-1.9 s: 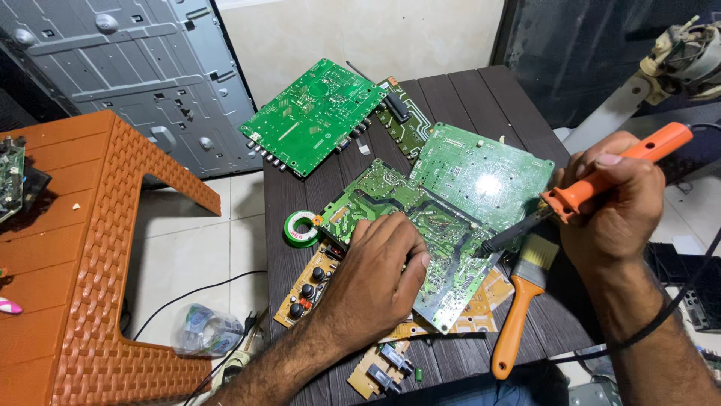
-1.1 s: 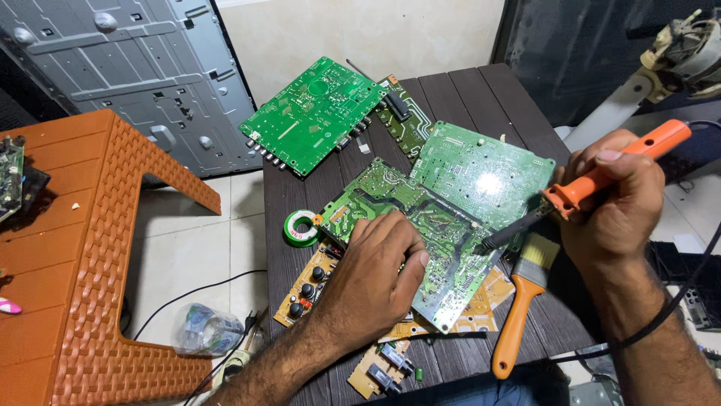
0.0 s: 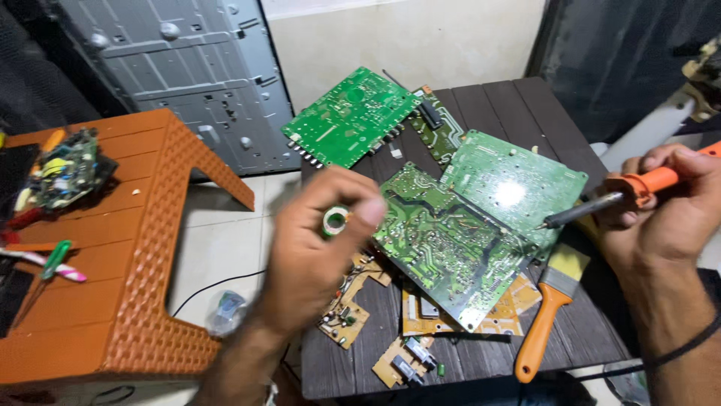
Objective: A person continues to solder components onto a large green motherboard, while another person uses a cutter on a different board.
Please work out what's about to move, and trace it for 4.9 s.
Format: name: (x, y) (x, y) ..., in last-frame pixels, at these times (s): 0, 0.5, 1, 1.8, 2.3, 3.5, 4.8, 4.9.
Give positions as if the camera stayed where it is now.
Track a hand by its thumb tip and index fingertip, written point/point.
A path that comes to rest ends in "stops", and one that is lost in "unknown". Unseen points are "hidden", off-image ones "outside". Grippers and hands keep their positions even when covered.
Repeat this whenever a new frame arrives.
orange-handled soldering iron: (644, 186) (632, 193) (624, 197) (620, 197) (631, 155) (571, 172) (549, 183) (549, 183)
left hand: (382, 204)/(382, 214) (206, 247)/(214, 258) (229, 223)/(231, 209) (273, 231)/(272, 206) (511, 307)/(488, 320) (476, 244)/(467, 251) (475, 255)/(470, 255) (475, 255)/(470, 255)

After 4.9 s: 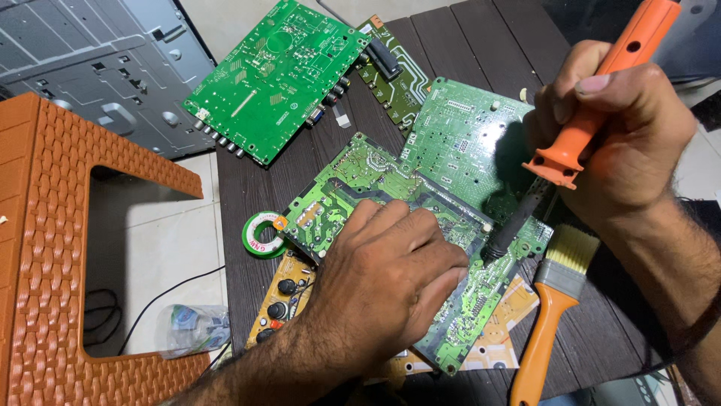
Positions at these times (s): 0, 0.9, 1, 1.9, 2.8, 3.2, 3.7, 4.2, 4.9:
right hand: (593, 89)/(581, 113) (579, 90)/(580, 115) (578, 89)/(578, 115) (571, 91)/(575, 116) (578, 92)/(579, 115) (577, 92)/(585, 118) (584, 89)/(579, 113) (579, 93)/(577, 118) (571, 92)/(575, 117)

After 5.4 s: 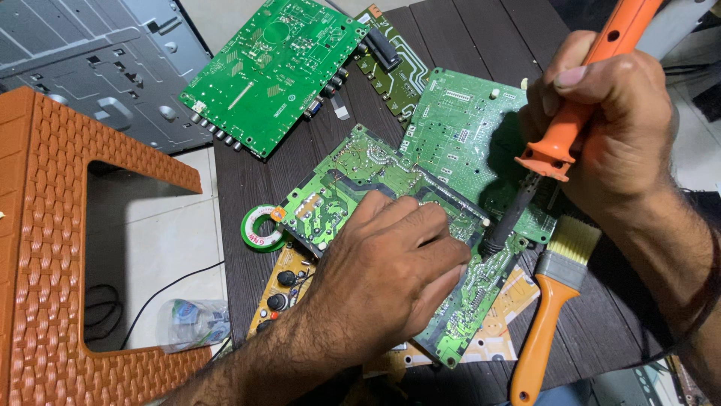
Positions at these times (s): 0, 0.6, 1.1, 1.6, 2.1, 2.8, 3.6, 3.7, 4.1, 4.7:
right hand: (568, 80)/(570, 103) (567, 81)/(574, 105) (565, 82)/(572, 106) (590, 64)/(586, 95) (591, 66)/(587, 95) (583, 77)/(581, 103) (587, 85)/(586, 107) (587, 86)/(586, 108) (598, 85)/(585, 96) (603, 84)/(586, 92)

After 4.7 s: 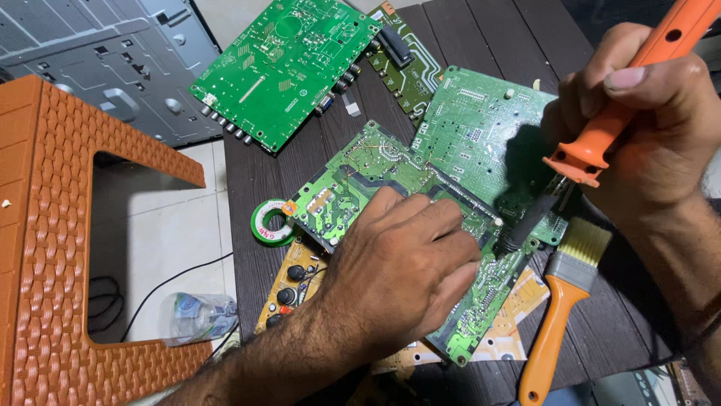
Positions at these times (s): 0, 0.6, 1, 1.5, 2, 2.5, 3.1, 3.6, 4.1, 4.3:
orange-handled soldering iron: (589, 148) (586, 150) (585, 151) (580, 148) (576, 147) (573, 146) (578, 140) (578, 142) (574, 145) (571, 145)
right hand: (628, 85)/(608, 93) (621, 86)/(604, 95) (615, 90)/(602, 98) (601, 84)/(607, 107) (599, 78)/(599, 106) (586, 79)/(592, 106) (599, 71)/(602, 97) (599, 75)/(600, 102) (592, 79)/(596, 108) (588, 79)/(594, 105)

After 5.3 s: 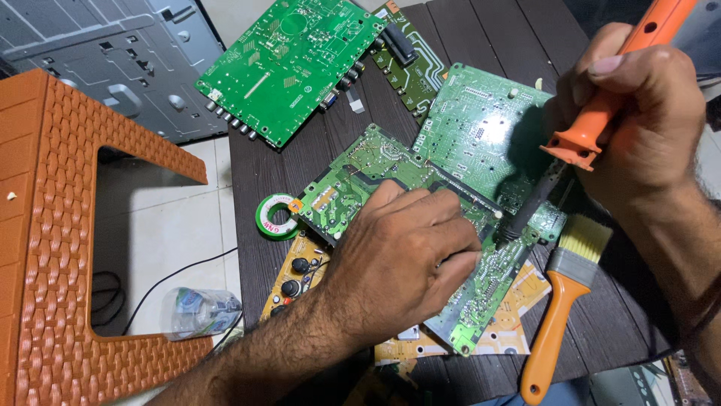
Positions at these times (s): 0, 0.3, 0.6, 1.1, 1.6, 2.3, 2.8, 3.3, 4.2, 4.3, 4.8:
orange-handled soldering iron: (582, 135) (583, 135) (580, 138) (579, 136) (579, 137) (613, 112) (627, 106) (626, 101) stops
left hand: (477, 253)/(465, 260) (477, 253)/(464, 259) (476, 251)/(463, 261) (482, 252)/(462, 263) (480, 255)/(461, 263) (484, 253)/(486, 242) (455, 243)/(469, 204) (439, 208)/(454, 188) (382, 223)/(386, 199) (390, 258)/(373, 220) (375, 223)/(367, 224)
right hand: (603, 70)/(606, 97) (603, 68)/(603, 97) (602, 69)/(604, 100) (602, 70)/(602, 96) (604, 70)/(604, 96) (658, 37)/(645, 76) (684, 24)/(656, 71) (675, 19)/(659, 57) (668, 21)/(651, 63) stops

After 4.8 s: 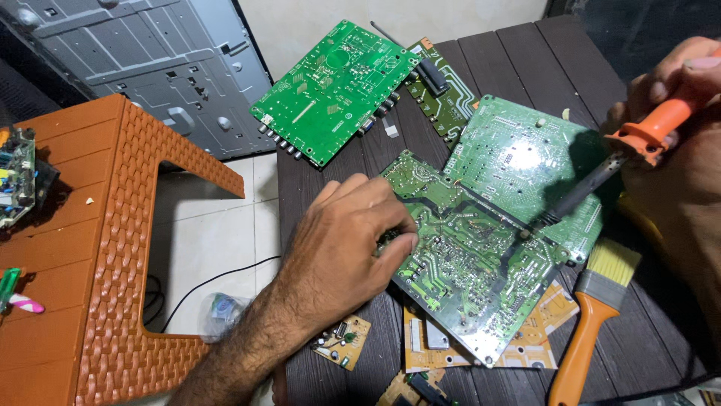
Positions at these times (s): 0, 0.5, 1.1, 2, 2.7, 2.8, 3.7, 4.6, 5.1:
left hand: (412, 239)/(404, 239) (428, 250)/(407, 236) (415, 235)/(407, 236) (415, 246)/(383, 231) (409, 243)/(403, 247) (408, 245)/(405, 229) (390, 201)/(387, 201) (382, 289)/(371, 253) (375, 258)/(364, 254)
right hand: (686, 67)/(676, 100) (694, 67)/(682, 102) (690, 66)/(676, 103) (695, 71)/(679, 108) (697, 69)/(683, 106) (700, 71)/(680, 108) (680, 65)/(668, 95) (685, 63)/(659, 91) (701, 62)/(682, 96)

